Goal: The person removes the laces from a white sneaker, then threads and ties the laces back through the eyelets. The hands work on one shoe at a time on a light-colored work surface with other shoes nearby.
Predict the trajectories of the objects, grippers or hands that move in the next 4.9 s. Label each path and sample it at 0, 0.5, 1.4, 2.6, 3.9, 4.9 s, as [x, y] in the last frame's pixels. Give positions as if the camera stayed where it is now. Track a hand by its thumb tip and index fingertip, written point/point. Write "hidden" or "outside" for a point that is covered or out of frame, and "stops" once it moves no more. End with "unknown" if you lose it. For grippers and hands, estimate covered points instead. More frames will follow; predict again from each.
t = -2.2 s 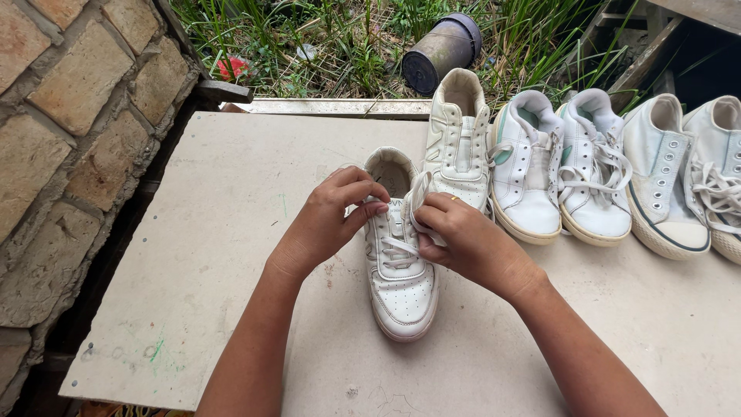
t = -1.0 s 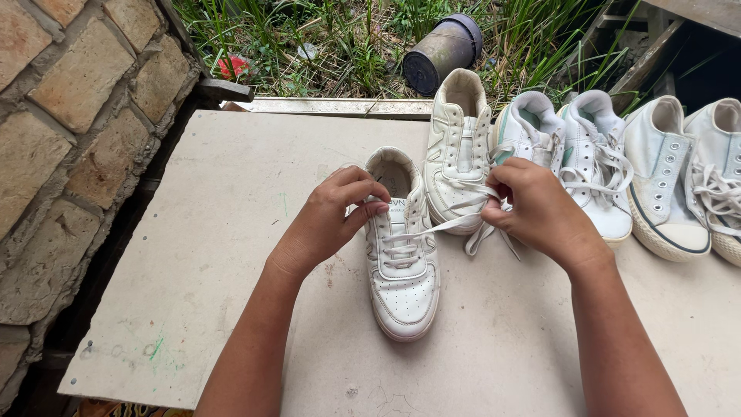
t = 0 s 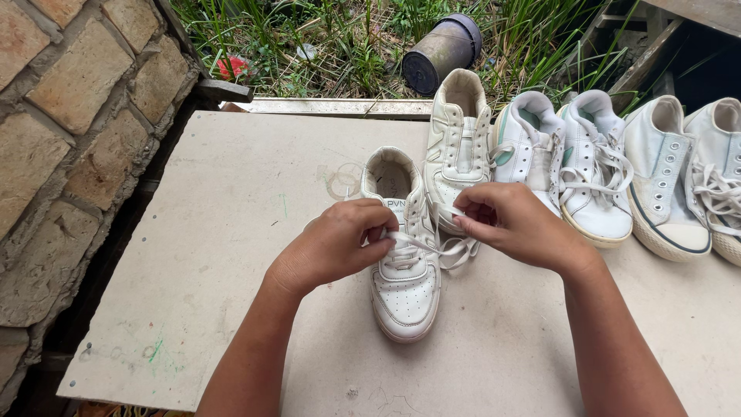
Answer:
white shoelace: [419, 246] [396, 224] [389, 248] [386, 250] [393, 256] [392, 255]
left hand: [388, 246]/[388, 238] [350, 205]/[351, 226] [379, 224]/[372, 218] stops
right hand: [456, 222]/[457, 214] [439, 213]/[438, 197] [393, 247]/[390, 238] [384, 250]/[384, 243] [396, 242]/[398, 237] [395, 242]/[400, 234]

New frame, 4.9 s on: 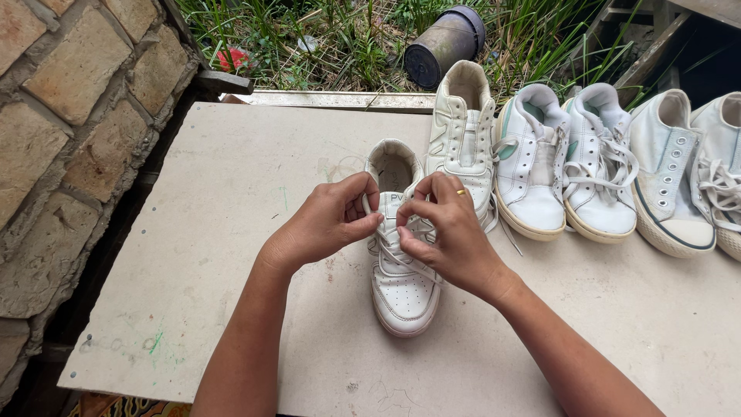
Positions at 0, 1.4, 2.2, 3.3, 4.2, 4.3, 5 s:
white shoelace: [397, 247] [410, 234] [396, 244] [400, 238] [399, 236] [408, 230] [400, 236]
left hand: [381, 220]/[373, 214] [381, 220]/[373, 214] [381, 221]/[372, 214] [382, 220]/[372, 213] [385, 219]/[374, 210] [384, 218]/[375, 212] [389, 233]/[379, 223]
right hand: [400, 234]/[405, 227] [446, 188]/[452, 179] [397, 234]/[401, 226] [413, 222]/[417, 216] [409, 224]/[414, 218] [428, 205]/[434, 198] [413, 217]/[405, 188]

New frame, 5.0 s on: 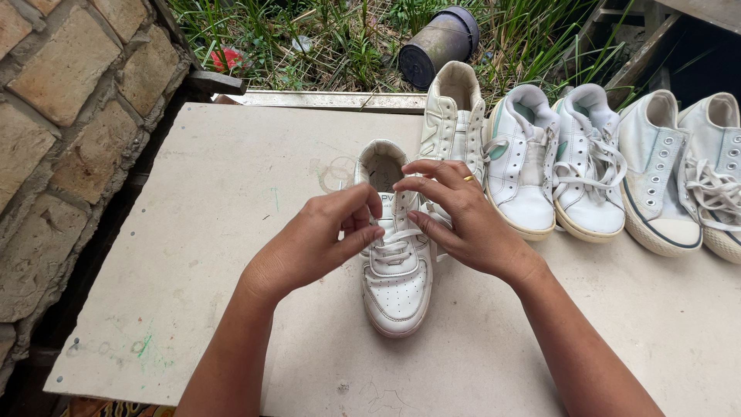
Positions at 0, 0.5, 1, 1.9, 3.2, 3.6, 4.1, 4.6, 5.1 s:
white PVN sneaker: [393, 243] [395, 234] [385, 212] [383, 206] stops
white shoelace: [395, 239] [396, 230] [386, 210] [384, 205] [381, 211] [375, 220] [363, 210] [381, 223] [357, 203]
left hand: [384, 236]/[374, 225] [382, 244]/[381, 233] [378, 216]/[372, 211] [371, 215]/[366, 209] [371, 223]/[362, 198] [362, 224]/[363, 210] [345, 189]/[330, 186] [373, 220]/[364, 213] [333, 190]/[323, 192]
right hand: [407, 220]/[399, 191] [409, 209]/[412, 185] [393, 290]/[398, 162] [393, 281]/[402, 164] [393, 282]/[397, 168] stops

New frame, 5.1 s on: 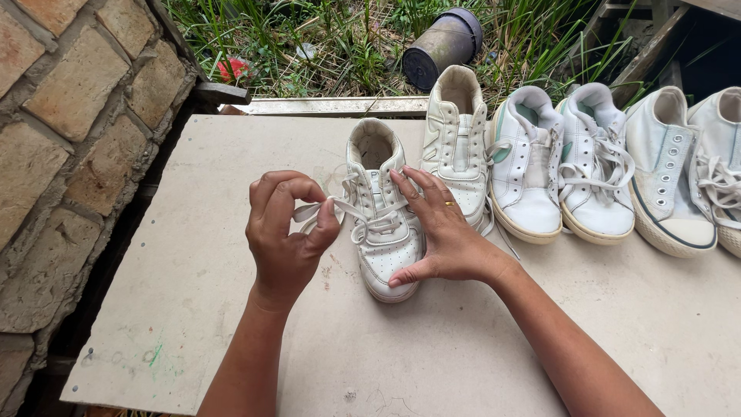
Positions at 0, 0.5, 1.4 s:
white shoelace: [353, 213] [377, 229] [374, 223]
left hand: [330, 201]/[319, 203] [373, 229]/[362, 211] [358, 207]/[351, 201]

